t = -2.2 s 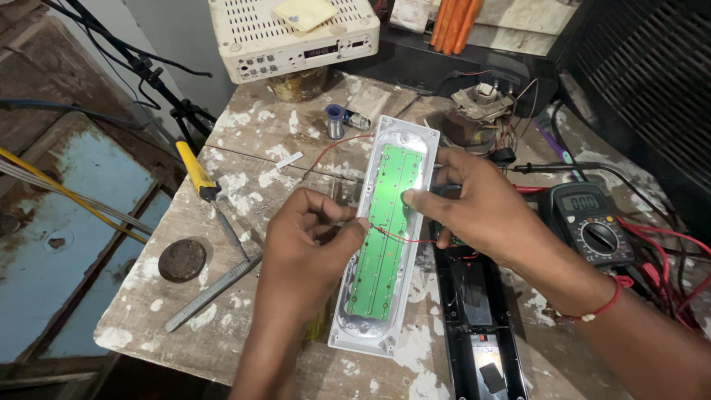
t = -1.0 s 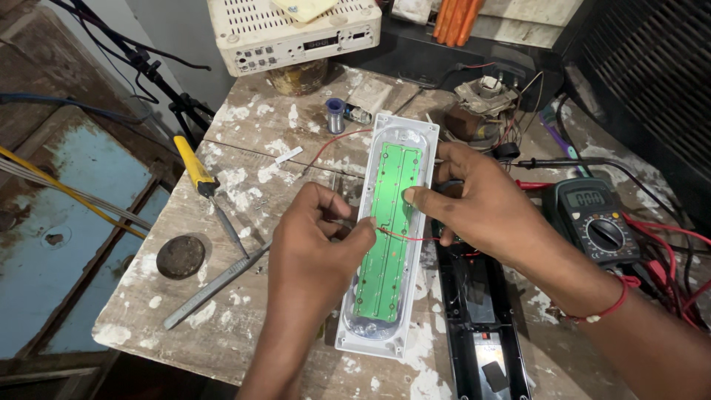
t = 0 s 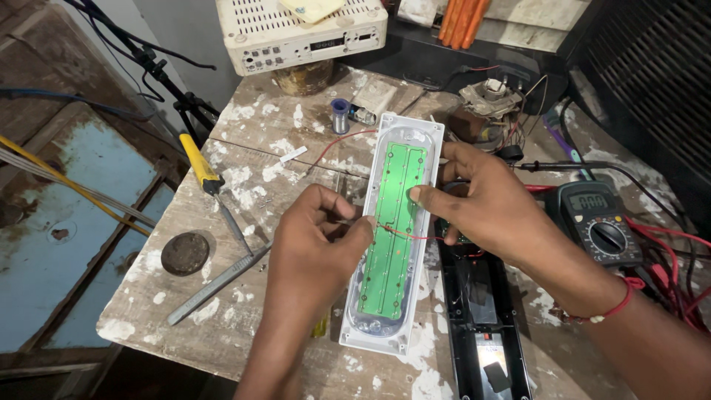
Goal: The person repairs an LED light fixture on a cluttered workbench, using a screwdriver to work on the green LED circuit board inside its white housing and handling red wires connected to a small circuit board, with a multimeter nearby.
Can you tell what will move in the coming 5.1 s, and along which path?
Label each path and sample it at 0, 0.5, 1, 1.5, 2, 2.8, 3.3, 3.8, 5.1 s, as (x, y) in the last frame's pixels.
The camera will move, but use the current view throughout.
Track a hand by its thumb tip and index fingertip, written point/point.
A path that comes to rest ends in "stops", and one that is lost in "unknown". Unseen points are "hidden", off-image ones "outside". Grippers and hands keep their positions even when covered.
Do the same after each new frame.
yellow-handled screwdriver: (323, 316) (323, 316) (323, 316) (323, 316) (323, 316) (323, 316) (323, 316) (312, 266) (490, 134)
left hand: (370, 223)/(352, 220) (371, 227)/(349, 221) (370, 224)/(348, 223) (377, 224)/(350, 221) (377, 226)/(351, 222) (361, 219)/(354, 212) (228, 247)/(203, 232) (237, 222)/(217, 215) (331, 202)/(325, 195)
right hand: (413, 196)/(420, 162) (410, 193)/(421, 162) (412, 195)/(420, 162) (415, 198)/(421, 167) (413, 203)/(430, 176) (421, 194)/(425, 175) (377, 218)/(380, 193) (373, 269)/(322, 264) (500, 125)/(510, 99)

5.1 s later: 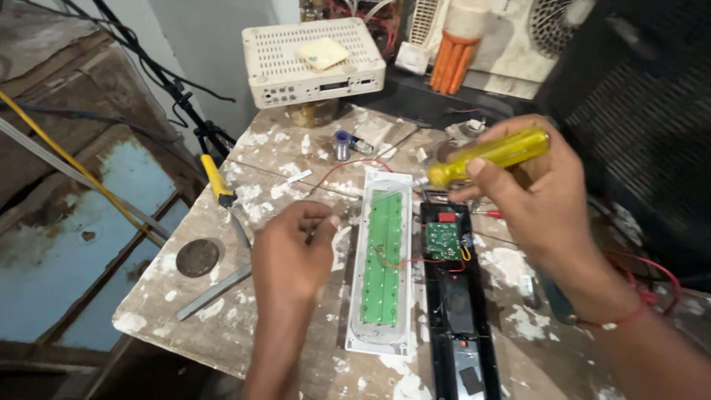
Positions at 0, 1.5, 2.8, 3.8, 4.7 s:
yellow-handled screwdriver: (461, 167) (457, 194) (427, 189) (421, 192) (420, 191)
left hand: (331, 221)/(326, 215) (360, 249)/(357, 243) (359, 243)/(353, 237) stops
right hand: (475, 161)/(483, 140) (462, 187)/(470, 166) (437, 188)/(445, 120) (449, 178)/(441, 122) (416, 189)/(424, 127)

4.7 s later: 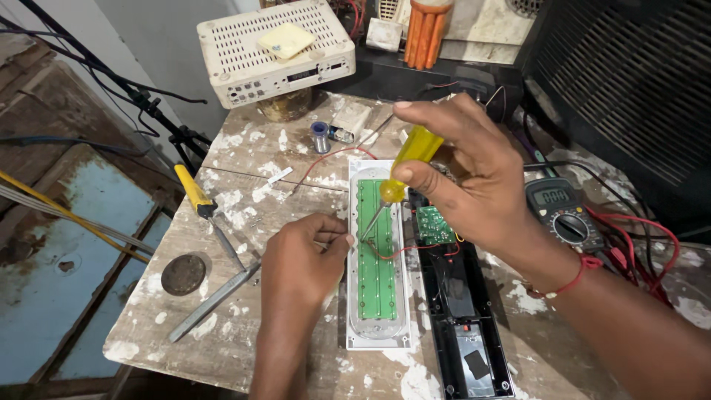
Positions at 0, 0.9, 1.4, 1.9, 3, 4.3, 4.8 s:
yellow-handled screwdriver: (402, 176) (397, 177) (398, 174) (401, 172) (392, 184) (411, 179) (416, 179)
right hand: (399, 174)/(399, 108) (403, 175)/(392, 110) (400, 165)/(398, 102) (404, 154)/(407, 96) (385, 192)/(388, 130) (410, 158)/(413, 100) (425, 162)/(421, 118)

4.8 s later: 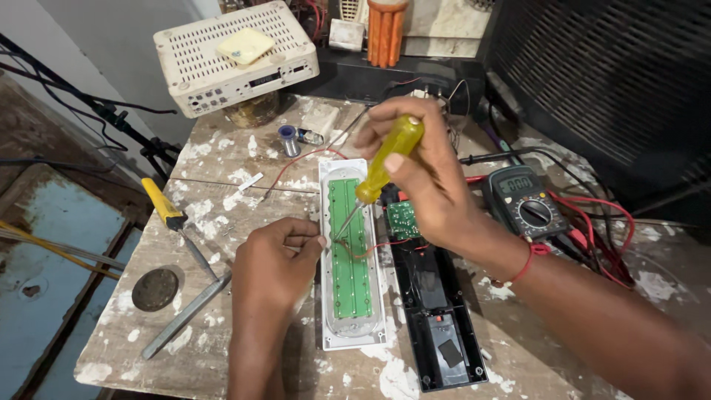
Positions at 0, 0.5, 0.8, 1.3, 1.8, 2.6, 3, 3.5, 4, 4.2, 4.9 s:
white LED light housing with green board: (350, 250) (349, 250) (349, 248) (348, 246) (349, 246) (349, 247) (347, 250) (339, 237) (330, 233) stops
yellow-handled screwdriver: (378, 177) (374, 178) (369, 183) (369, 181) (376, 183) (382, 174) (410, 180) (408, 196) (406, 197) (409, 193) (408, 187)
left hand: (318, 239)/(314, 232) (319, 238)/(315, 230) (306, 241)/(315, 216) (304, 259)/(321, 212) (306, 255)/(325, 221) (326, 237)/(320, 240) (323, 236)/(320, 238) (320, 233)/(307, 215) (316, 234)/(304, 207) (318, 237)/(304, 209) (320, 238)/(306, 209)
right hand: (384, 159)/(377, 116) (354, 187)/(362, 113) (398, 162)/(363, 111) (372, 172)/(361, 112) (380, 159)/(375, 132) (388, 164)/(385, 106) (427, 171)/(435, 129) (431, 199)/(431, 171) (435, 211)/(447, 183) (435, 206)/(436, 169) (435, 190)/(441, 161)

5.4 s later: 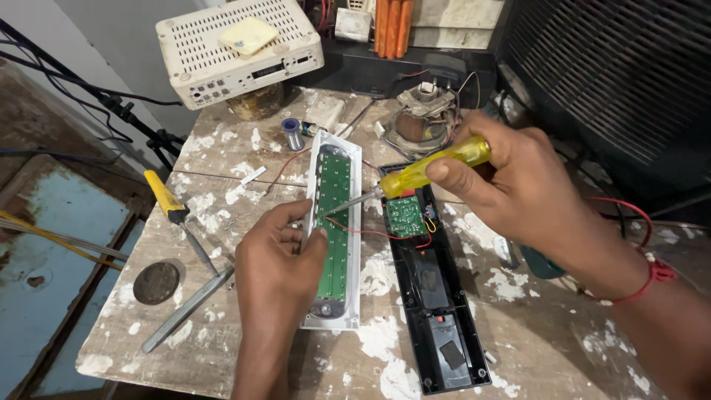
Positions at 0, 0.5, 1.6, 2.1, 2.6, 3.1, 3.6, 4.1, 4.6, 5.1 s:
white LED light housing with green board: (332, 229) (335, 234) (356, 233) stops
yellow-handled screwdriver: (413, 178) (440, 146) (344, 188) (198, 241) (125, 282) (122, 280) (129, 277) (150, 267) (186, 248) (295, 209)
tiny metal screw: hidden hidden hidden hidden hidden (253, 275) hidden hidden hidden (336, 206)
left hand: (322, 234)/(308, 205) (321, 237)/(308, 213) (308, 203)/(320, 199) (162, 226)/(194, 213) (113, 267)/(135, 259) (111, 268)/(136, 262) (119, 268)/(141, 261) (143, 256)/(164, 247) (178, 234)/(197, 229) (328, 219)/(322, 209)
right hand: (429, 169)/(459, 172) (476, 110)/(486, 139) (385, 195)/(383, 187) (296, 231)/(301, 217) (273, 272)/(261, 260) (261, 281)/(275, 270) (275, 285)/(285, 269) (300, 279)/(302, 267) (296, 265)/(302, 253) (349, 203)/(346, 210)

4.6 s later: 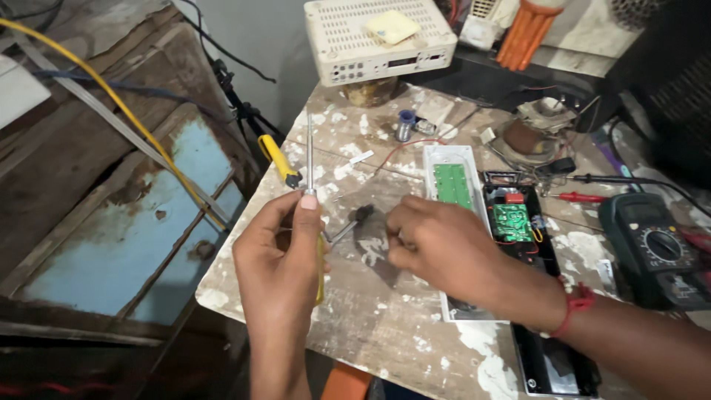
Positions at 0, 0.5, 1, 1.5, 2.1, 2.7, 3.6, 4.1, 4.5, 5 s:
white LED light housing with green board: (461, 229) (461, 229) (461, 229) (461, 229) (461, 229) (455, 233) (446, 228) (451, 224) (449, 218) (450, 203)
yellow-handled screwdriver: (312, 211) (419, 195) (419, 191) (387, 210) (392, 201) (404, 182) (404, 182) hidden hidden hidden
tiny metal screw: hidden (442, 201) (446, 201) (470, 189) (513, 178) (512, 187) (460, 219) (460, 214) (462, 206) (462, 204)
left hand: (312, 197)/(317, 196) (447, 211)/(440, 201) (445, 210)/(440, 201) (396, 219)/(396, 207) (391, 233)/(395, 220) (430, 219)/(417, 224) (421, 212)/(406, 216) (434, 204)/(411, 185) (431, 200)/(413, 185) (431, 189)/(415, 178)
right hand: (393, 250)/(400, 239) (456, 201)/(451, 207) (462, 207)/(453, 209) (485, 193)/(475, 192) (527, 177)/(519, 186) (519, 189)/(516, 195) (470, 226)/(466, 223) (468, 220)/(463, 220) (471, 218)/(472, 217) (472, 213)/(470, 210)

